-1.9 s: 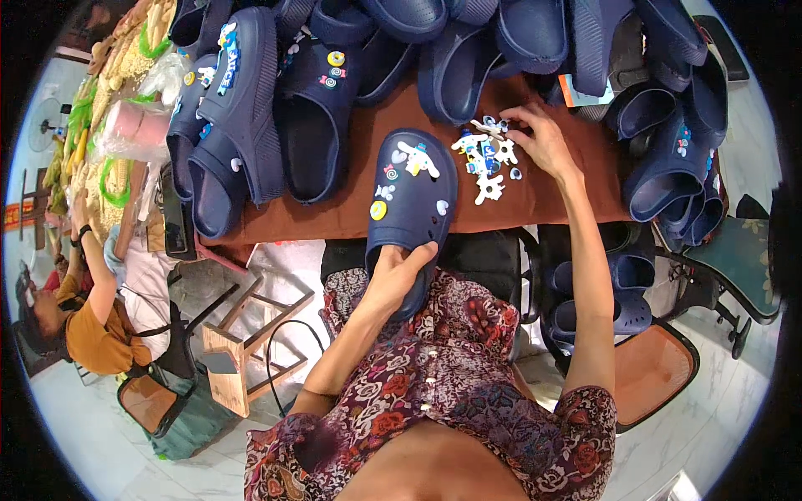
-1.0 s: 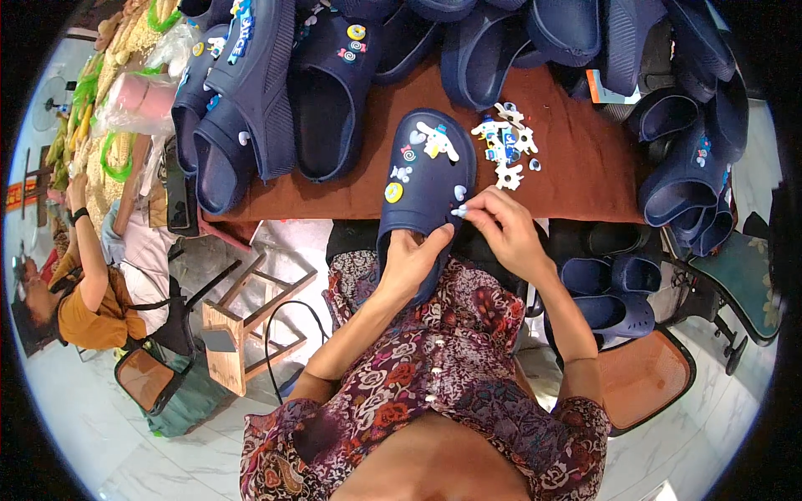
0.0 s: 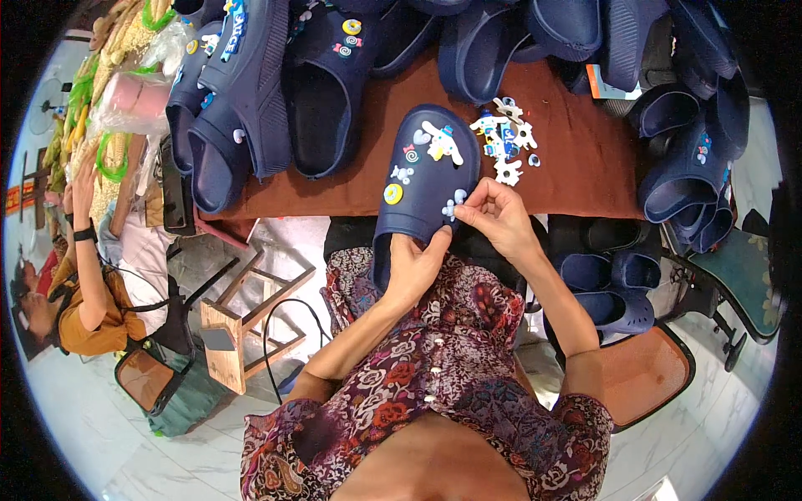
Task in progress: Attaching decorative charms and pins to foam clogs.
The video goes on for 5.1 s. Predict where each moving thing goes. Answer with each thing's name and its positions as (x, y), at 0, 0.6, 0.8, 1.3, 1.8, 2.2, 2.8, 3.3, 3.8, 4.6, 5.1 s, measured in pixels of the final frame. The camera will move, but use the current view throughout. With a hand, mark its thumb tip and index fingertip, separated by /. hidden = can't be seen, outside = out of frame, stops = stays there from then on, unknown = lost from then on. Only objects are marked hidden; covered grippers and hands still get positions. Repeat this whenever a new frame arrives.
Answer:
navy foam clog with dog, candy and bow charms: (424, 188) (426, 186) (426, 187) (425, 190) (427, 189) (425, 189) (425, 189) (427, 187) (429, 184) (435, 172) (519, 161)
pale blue bow charm: (450, 210) (451, 199) (451, 199) (448, 197) (451, 196) (451, 196) (453, 199) (455, 197) (455, 192) (454, 194) (522, 190)
small pale blue heart charm: (534, 160) (534, 160) (534, 160) (534, 160) (539, 157) (463, 218) (450, 218) (452, 214) (452, 209) (447, 209) (516, 209)
left hand: (447, 226)/(436, 201) (444, 232)/(434, 200) (445, 231)/(434, 200) (443, 226)/(436, 201) (443, 226)/(436, 202) (443, 227)/(438, 206) (445, 232)/(445, 223) (444, 229)/(444, 223) (446, 224)/(446, 210) (447, 213)/(438, 191) (508, 233)/(502, 198)
right hand: (454, 210)/(466, 208) (456, 210)/(462, 206) (454, 209)/(460, 208) (522, 177)/(524, 170) (535, 161)/(542, 152) (468, 217)/(465, 206) (456, 217)/(465, 213) (456, 220)/(461, 214) (456, 219)/(456, 201) (440, 266)/(467, 225) (466, 255)/(492, 227)

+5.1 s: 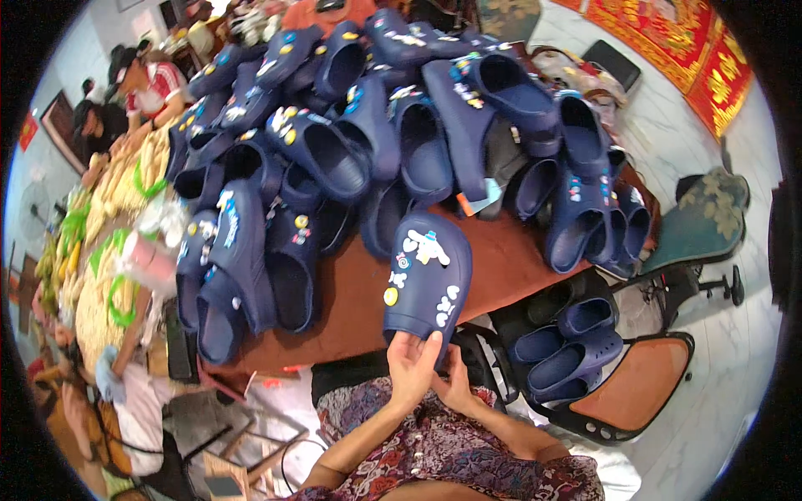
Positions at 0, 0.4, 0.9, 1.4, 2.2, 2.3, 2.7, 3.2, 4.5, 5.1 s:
navy foam clog with dog, candy and bow charms: (426, 286) (554, 228) (640, 217) (627, 201) (630, 202) (630, 202) (630, 202) (630, 202) hidden hidden
navy foam clog: (585, 316) (585, 316) (585, 316) (585, 316) (585, 316) (585, 316) (584, 317) (581, 313) (364, 332) (359, 328)
pale blue bow charm: (445, 306) (574, 232) hidden hidden hidden hidden hidden hidden hidden hidden
small pale blue heart charm: (441, 319) (567, 245) hidden hidden hidden hidden hidden hidden hidden hidden
left hand: (436, 335)/(426, 315) (406, 324)/(409, 312) (373, 320)/(380, 308) (376, 325)/(383, 313) (379, 324)/(388, 312) (377, 325)/(386, 313) (378, 327)/(389, 315) (383, 326)/(392, 315) (394, 367)/(385, 345) (363, 336)/(367, 329)
right hand: (424, 371)/(439, 343) (527, 302)/(534, 287) (635, 236)/(634, 238) (628, 218)/(626, 229) (609, 285)/(617, 281) (601, 298)/(614, 293) (595, 312)/(613, 310) (588, 337)/(588, 331) (374, 330)/(361, 319) (416, 295)/(412, 286)

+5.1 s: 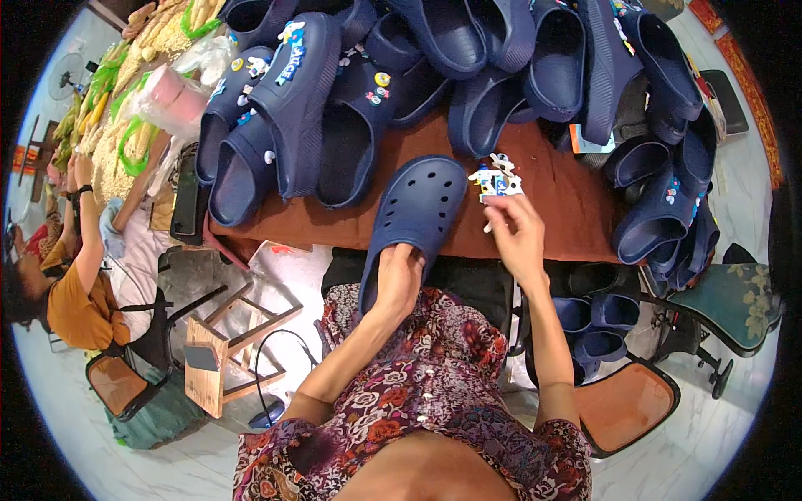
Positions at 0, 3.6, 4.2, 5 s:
navy foam clog: (411, 225) hidden (406, 246) (409, 247)
white cartoon dog charm: (496, 208) (452, 213) stops
right hand: (488, 212)/(486, 199) (464, 224)/(459, 200) (478, 216)/(470, 196) (468, 222)/(462, 199)

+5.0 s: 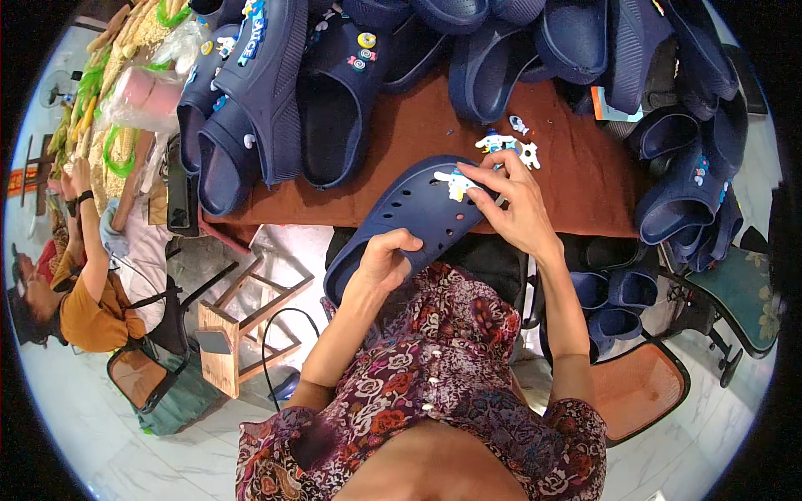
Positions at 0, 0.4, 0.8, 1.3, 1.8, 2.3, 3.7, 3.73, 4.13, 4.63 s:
navy foam clog: (407, 225) (407, 225) (415, 228) (415, 231) (419, 226) (424, 225) stops
small blue and white bow charm: (519, 125) (519, 125) (519, 125) (519, 125) (519, 125) (516, 124) (480, 203) stops
left hand: (414, 244)/(430, 204) (414, 241)/(429, 200) (420, 244)/(432, 211) (425, 244)/(435, 214) (420, 245)/(430, 213) (417, 247)/(431, 209) (422, 252)/(443, 205) (423, 253)/(443, 206) (425, 259)/(444, 212) (426, 246)/(441, 205)
right hand: (474, 193)/(467, 168) (474, 191)/(463, 169) (474, 198)/(471, 172) (473, 196)/(472, 174) (491, 188)/(484, 172) (523, 135)/(526, 122) (490, 210)/(486, 191) (490, 209)/(488, 190) (489, 207)/(500, 171) (497, 193)/(499, 167)

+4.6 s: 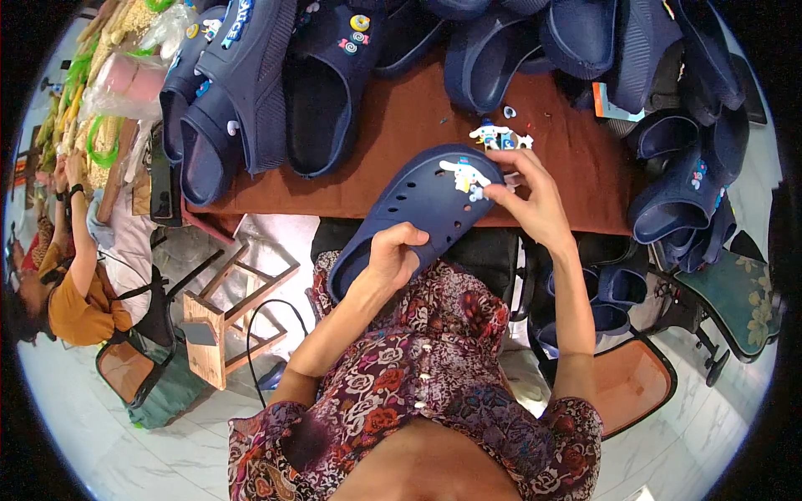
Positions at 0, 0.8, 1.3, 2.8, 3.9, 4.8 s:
navy foam clog: (416, 218) (419, 218) (413, 223) (420, 237) (412, 236) (418, 225)
white cartoon dog charm: (465, 174) (466, 177) (476, 184) (492, 199) hidden (456, 182)
small pale blue heart charm: (509, 111) (509, 109) (480, 180) (476, 209) (454, 196) (435, 184)
left hand: (416, 237)/(432, 195) (425, 229)/(431, 202) (443, 239)/(440, 206) (463, 274)/(464, 254) (439, 251)/(440, 215) (418, 236)/(423, 201)
right hand: (490, 185)/(493, 158) (510, 113)/(511, 103) (487, 188)/(482, 176) (475, 207)/(484, 161) (458, 203)/(463, 189) (523, 193)/(525, 185)

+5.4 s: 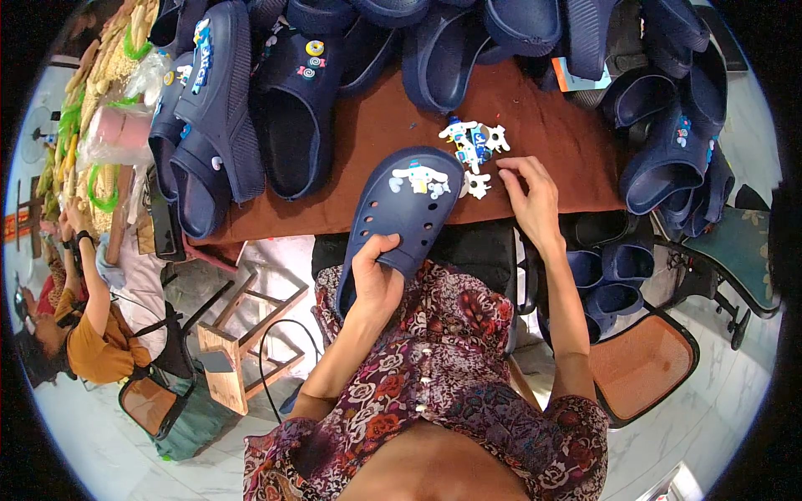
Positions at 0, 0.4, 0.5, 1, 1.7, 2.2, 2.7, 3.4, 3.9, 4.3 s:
white cartoon dog charm: (420, 177) (418, 177) (419, 177) (429, 172) (432, 169) (431, 170) (429, 173) (403, 179) (404, 179) (423, 180)
small pale blue heart charm: (396, 184) (394, 186) (395, 185) (405, 181) (408, 179) (407, 179) (404, 183) (380, 189) (381, 190) (400, 188)
blue ALICE lettering charm: (479, 138) (480, 140) (479, 139) (515, 153) (444, 224) (441, 224) (435, 223) (419, 227) (419, 226) (432, 230)
left hand: (390, 237)/(392, 206) (391, 238)/(392, 206) (391, 238)/(392, 206) (399, 224)/(405, 202) (398, 219)/(414, 206) (408, 225)/(416, 210) (436, 249)/(419, 215) (408, 250)/(390, 216) (402, 248)/(391, 219) (402, 244)/(403, 224)
right hand: (502, 174)/(503, 165) (481, 151)/(491, 139) (476, 149)/(487, 136) (520, 149)/(523, 145) (451, 217)/(455, 207) (447, 219)/(458, 207) (442, 223)/(449, 216) (496, 177)/(502, 152) (503, 169)/(502, 150) (501, 164)/(501, 154)

